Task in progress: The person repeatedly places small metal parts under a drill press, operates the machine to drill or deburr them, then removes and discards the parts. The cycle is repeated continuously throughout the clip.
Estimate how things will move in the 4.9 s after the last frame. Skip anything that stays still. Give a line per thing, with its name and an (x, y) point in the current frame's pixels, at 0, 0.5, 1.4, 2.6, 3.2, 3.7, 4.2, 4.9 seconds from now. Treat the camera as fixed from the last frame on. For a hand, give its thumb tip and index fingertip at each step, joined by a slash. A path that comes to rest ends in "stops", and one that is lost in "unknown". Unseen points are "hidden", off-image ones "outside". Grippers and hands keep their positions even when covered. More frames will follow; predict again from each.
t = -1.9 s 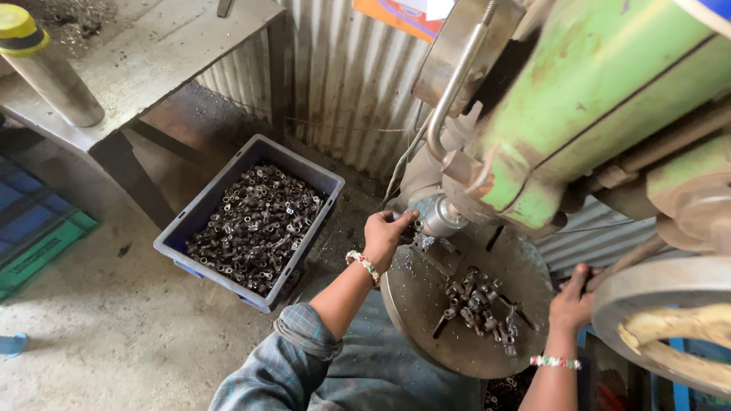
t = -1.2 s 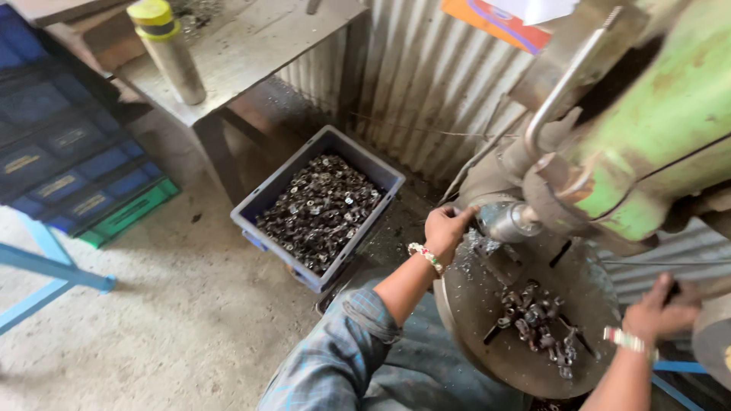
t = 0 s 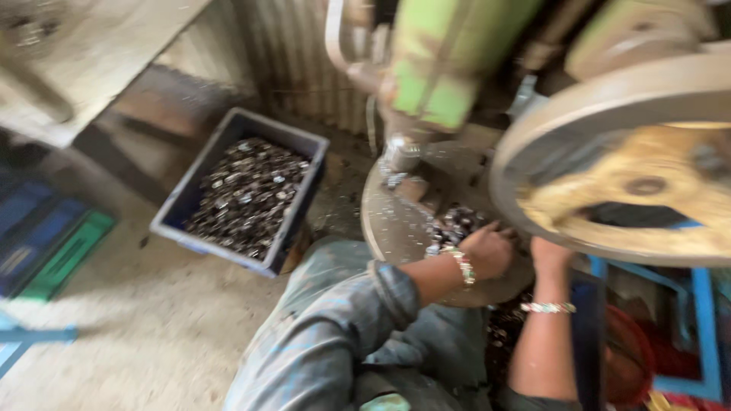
drill press feed lever: hidden (572, 211) (623, 189) (611, 160) (610, 176) (612, 170) (610, 175) (645, 163)
small dark metal eyelet parts: (506, 233) (446, 236) (393, 167) (392, 164) (383, 165) (371, 161) (384, 169) (394, 173)
left hand: (505, 262)/(509, 252) (445, 245)/(442, 226) (396, 175)/(393, 162) (392, 157)/(395, 154) (384, 150)/(385, 147) (363, 138)/(359, 151) (380, 149)/(376, 161) (397, 159)/(388, 173)
right hand: (543, 198)/(574, 178) (553, 197)/(579, 191) (561, 202)/(575, 209) (575, 148)/(602, 147) (549, 207)/(571, 195) (552, 207)/(571, 194) (550, 208)/(571, 195) (555, 203)/(588, 201)

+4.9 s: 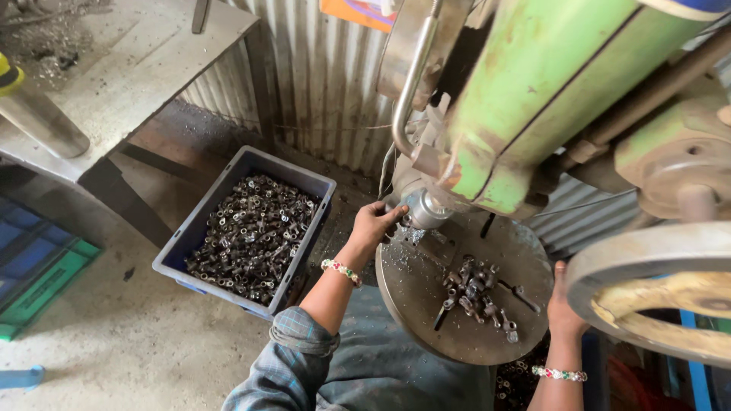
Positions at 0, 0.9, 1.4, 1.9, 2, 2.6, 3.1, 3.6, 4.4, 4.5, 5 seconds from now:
drill press feed lever: (640, 224) (606, 260) (588, 278) (575, 283) (572, 284) (569, 284) (585, 284) (632, 255) (635, 211) (634, 196) (593, 273)
small dark metal eyelet parts: (402, 220) (399, 213) (293, 214) hidden hidden hidden hidden hidden hidden hidden hidden
small dark metal eyelet parts: hidden hidden hidden (453, 310) (476, 323) (512, 321) (386, 225) (399, 214) (405, 224) (404, 222) (377, 202)
left hand: (406, 207)/(396, 219) (401, 197)/(401, 209) (315, 223)/(330, 223) (463, 318)/(460, 309) (483, 337)/(481, 322) (500, 328)/(502, 307) (386, 227)/(385, 219) (397, 213)/(396, 208) (405, 223)/(407, 219) (404, 220)/(406, 216) (372, 194)/(372, 199)
right hand: (557, 256)/(587, 256) (561, 233)/(586, 233) (558, 270)/(572, 283) (545, 275)/(588, 261) (543, 276)/(577, 260) (548, 271)/(563, 271) (560, 269)/(583, 274) (568, 275)/(586, 284) (607, 186)/(631, 179) (636, 173)/(633, 151) (564, 255)/(579, 255)

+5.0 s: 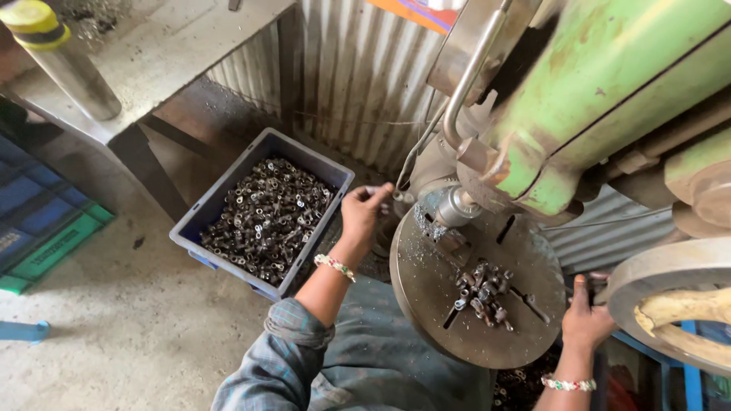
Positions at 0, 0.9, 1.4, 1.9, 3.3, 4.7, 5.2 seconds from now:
drill press feed lever: (605, 291) (638, 269) (638, 277) (640, 276) hidden (603, 287) (645, 266)
small dark metal eyelet parts: (396, 198) (416, 222) (416, 220) (421, 224) hidden hidden hidden
small dark metal eyelet parts: hidden hidden hidden hidden (440, 261) (433, 262) (422, 217)
left hand: (392, 189)/(391, 194) (409, 208)/(406, 217) (411, 209)/(405, 218) (423, 213)/(417, 221) (445, 262)/(445, 264) (441, 267)/(441, 261) (419, 218)/(419, 210)

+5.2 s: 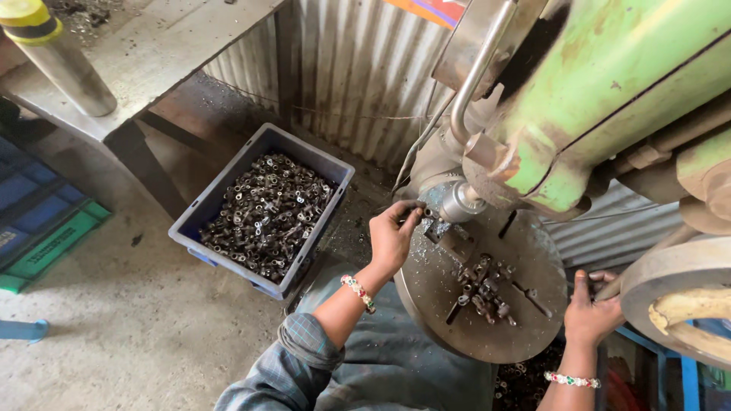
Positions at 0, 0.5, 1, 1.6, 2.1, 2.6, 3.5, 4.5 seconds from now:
drill press feed lever: (645, 260) (652, 244) (650, 231) (641, 240) (633, 246) (630, 215) (581, 284) hidden
small dark metal eyelet parts: hidden hidden hidden hidden hidden hidden (472, 297) (461, 273)
left hand: (420, 213)/(420, 206) (426, 211)/(432, 210) (420, 206)/(420, 203) (417, 192)/(403, 208) (423, 204)/(417, 216) (430, 193)/(422, 207) (483, 296)/(477, 287) (459, 281)/(462, 275)
right hand: (579, 268)/(591, 278) (604, 221)/(603, 243) (603, 215)/(602, 228) (577, 254)/(583, 262) (590, 230)/(598, 241) (599, 189)/(613, 198) (548, 267)/(570, 270) (565, 281)/(587, 275)

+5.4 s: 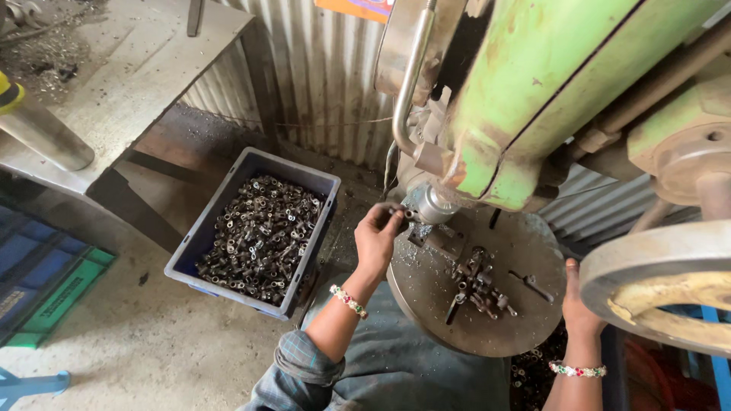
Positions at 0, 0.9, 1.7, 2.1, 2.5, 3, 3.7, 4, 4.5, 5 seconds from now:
drill press feed lever: (646, 220) (635, 176) (620, 220) (628, 217) (636, 214) (646, 210) (645, 220) (641, 225) (638, 244) (640, 199)
small dark metal eyelet parts: (404, 215) (405, 215) (400, 197) (376, 200) (401, 209) (399, 209) (370, 192) (404, 213) (410, 217) (411, 220)
left hand: (400, 214)/(402, 210) (407, 206)/(410, 204) (393, 182)/(393, 178) (372, 187)/(364, 191) (399, 196)/(389, 204) (391, 197)/(386, 204) (369, 187)/(368, 193) (396, 206)/(395, 209) (407, 210)/(406, 213) (411, 210)/(412, 215)
right hand: (566, 255)/(593, 257) (610, 138)/(611, 152) (562, 255)/(579, 244) (570, 258)/(609, 240) (567, 256)/(595, 238) (566, 255)/(582, 243) (567, 251)/(578, 262) (570, 250)/(586, 258) (574, 254)/(587, 264) (600, 170)/(604, 187)

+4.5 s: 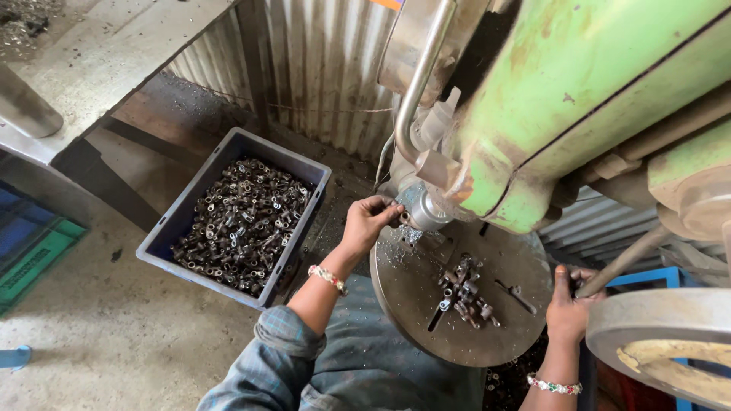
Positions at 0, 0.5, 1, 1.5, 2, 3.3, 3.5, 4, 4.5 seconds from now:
drill press feed lever: (624, 261) (632, 218) (627, 233) (622, 248) (615, 256) (589, 292) (594, 292) (592, 294) (588, 300)
small dark metal eyelet parts: (401, 216) (401, 219) (398, 211) (395, 210) (306, 184) hidden hidden hidden hidden
left hand: (398, 208)/(397, 211) (402, 208)/(403, 214) (399, 193)/(400, 200) (386, 197)/(384, 197) (285, 181)/(289, 177) (398, 256)/(399, 234) (369, 223)/(362, 210) (396, 242)/(399, 215) (387, 228)/(381, 196)
right hand: (560, 266)/(572, 277) (596, 185)/(598, 202) (557, 260)/(579, 248) (553, 291)/(573, 291) (556, 282)/(579, 275) (542, 325)/(578, 329) stops

